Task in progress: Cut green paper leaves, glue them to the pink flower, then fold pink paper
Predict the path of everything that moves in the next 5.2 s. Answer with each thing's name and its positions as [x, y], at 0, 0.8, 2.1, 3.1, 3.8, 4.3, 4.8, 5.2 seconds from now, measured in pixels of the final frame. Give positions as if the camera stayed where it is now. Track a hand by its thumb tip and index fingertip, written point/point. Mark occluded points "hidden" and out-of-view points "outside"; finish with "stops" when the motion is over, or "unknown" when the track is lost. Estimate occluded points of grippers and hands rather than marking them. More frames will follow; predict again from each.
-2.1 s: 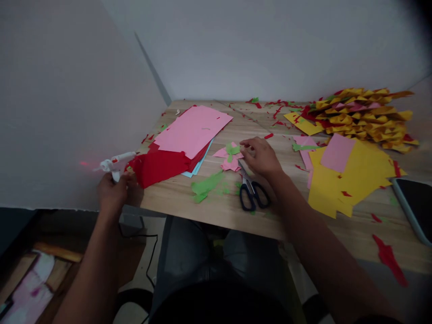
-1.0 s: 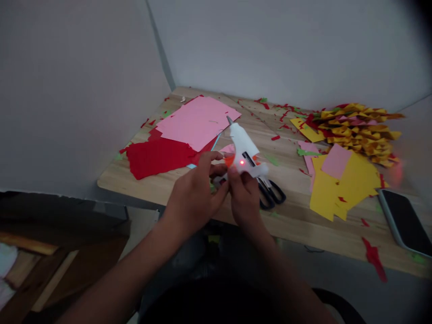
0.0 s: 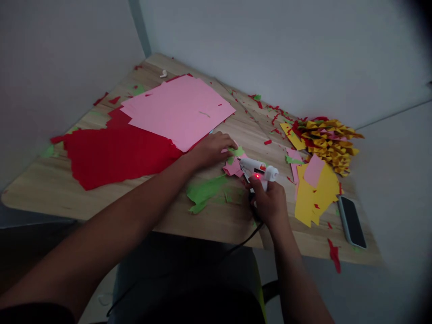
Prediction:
white hot glue gun: [258, 172] [253, 170] [251, 171] [270, 180] [156, 162] [40, 148] [52, 146] [52, 146]
left hand: [231, 153]/[233, 152] [226, 154]/[231, 152] [226, 156]/[230, 155] [226, 154]/[231, 152] [164, 207]/[153, 192] [78, 171]/[56, 184] unknown
right hand: [250, 174]/[247, 187] [247, 175]/[247, 194] [245, 177]/[249, 198] [259, 180]/[251, 192] [145, 204]/[155, 171] [167, 235]/[157, 221] [244, 203]/[231, 198] [248, 157]/[242, 152]

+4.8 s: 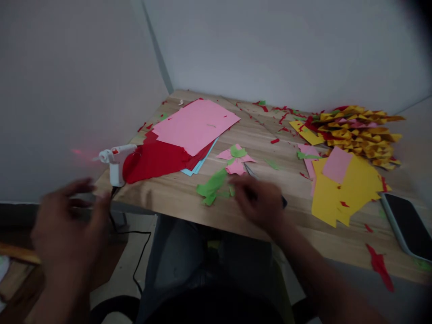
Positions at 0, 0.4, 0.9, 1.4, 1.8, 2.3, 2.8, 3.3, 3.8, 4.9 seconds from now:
right hand: [234, 186]/[225, 183] [250, 154]/[245, 150] [247, 150]/[244, 149] [246, 148]/[247, 151] [242, 153]/[244, 157] [238, 155]/[241, 158] [238, 155]/[240, 157] [247, 145]/[247, 144] [250, 142]/[250, 145] [267, 154]/[264, 157]

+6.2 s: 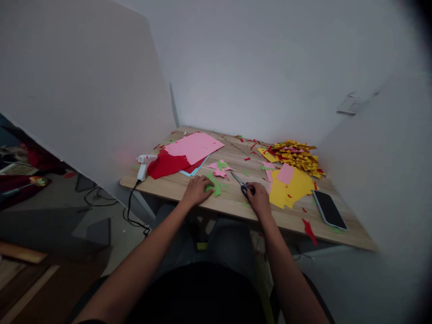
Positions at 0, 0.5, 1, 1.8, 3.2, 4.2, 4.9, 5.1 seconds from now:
dark-handled scissors: [243, 185] [248, 189] [248, 189] [242, 185] [207, 228] [220, 225] [224, 226] [216, 229]
large green paper scrap: [214, 184] [213, 184] [211, 184] [213, 186] [199, 195] [209, 203] [209, 206] [204, 203]
left hand: [212, 190]/[213, 186] [209, 187]/[207, 172] [210, 179]/[208, 183] [209, 181]/[202, 187] [199, 187]/[196, 195] [207, 199]/[206, 198] [214, 204]/[210, 197] [212, 199]/[211, 194]
right hand: [249, 189]/[248, 186] [222, 190]/[222, 189] [224, 186]/[225, 185] [245, 189]/[247, 184] [195, 234]/[204, 225] [214, 225]/[213, 222] [213, 226]/[218, 221] [206, 233]/[214, 223]

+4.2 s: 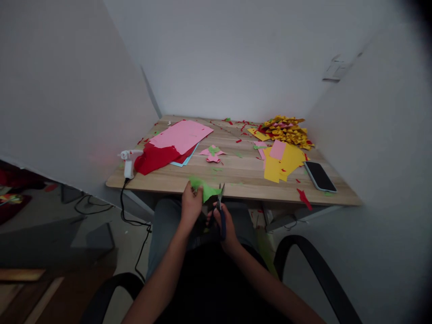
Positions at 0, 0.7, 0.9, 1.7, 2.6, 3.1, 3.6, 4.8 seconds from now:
dark-handled scissors: [220, 209] [224, 209] [216, 213] [228, 201] [243, 183] [238, 180] hidden [231, 183]
large green paper scrap: [206, 190] [206, 193] [200, 190] [201, 181] [213, 177] [227, 183] [215, 181] [213, 179]
left hand: [203, 186]/[201, 186] [211, 189]/[206, 184] [208, 185]/[206, 180] [209, 182]/[207, 185] [208, 181]/[206, 167] [219, 191]/[221, 190] [209, 183]/[210, 183] [209, 187]/[213, 187]
right hand: [213, 210]/[212, 207] [213, 211]/[218, 206] [207, 219]/[214, 208] [220, 203]/[225, 197] [239, 183]/[238, 181] [238, 184]/[237, 183] unknown

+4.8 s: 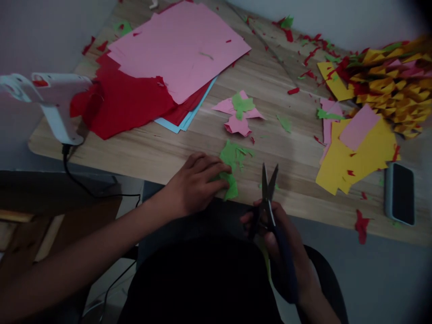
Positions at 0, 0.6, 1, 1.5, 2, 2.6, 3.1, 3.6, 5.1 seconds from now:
dark-handled scissors: [269, 209] [247, 232] [243, 220] [243, 217] [244, 217] [249, 222] [249, 226] hidden [256, 243]
large green paper scrap: [229, 171] [233, 177] [233, 184] [233, 181] [230, 179] [228, 183] [217, 175] [224, 173] [232, 173]
left hand: [219, 186]/[227, 187] [232, 190]/[239, 167] [226, 186]/[229, 182] [227, 187]/[240, 171] [226, 187]/[235, 163] [223, 191]/[234, 164] [216, 187]/[229, 162] [210, 172]/[221, 166] [212, 203]/[228, 195]
right hand: [259, 229]/[255, 207] [237, 247]/[236, 228] [229, 226]/[234, 215] [230, 226]/[233, 212] [231, 223]/[232, 217] [236, 226]/[237, 221] [237, 233]/[238, 222] unknown

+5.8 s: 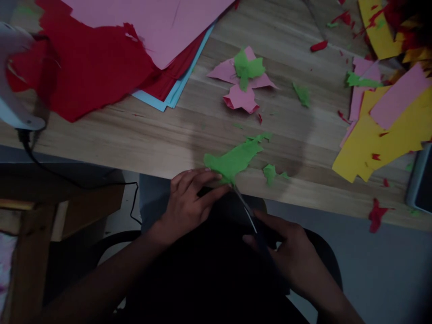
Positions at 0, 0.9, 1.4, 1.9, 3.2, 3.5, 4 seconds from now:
dark-handled scissors: [254, 227] [256, 220] [255, 214] [258, 213] [243, 241] [240, 225] [238, 214]
large green paper scrap: [234, 160] [234, 162] [233, 161] [231, 161] [232, 166] [231, 174] [234, 176]
left hand: [213, 192]/[228, 188] [213, 191]/[229, 187] [210, 191]/[224, 183] [208, 193]/[225, 186] [215, 183]/[225, 180] [211, 187]/[224, 186] [214, 194]/[225, 192]
right hand: [246, 237]/[242, 214] [249, 230]/[245, 212] [248, 230]/[249, 212] [254, 227]/[257, 207] [233, 278]/[231, 230] [229, 239]/[223, 225] [219, 220]/[221, 214]

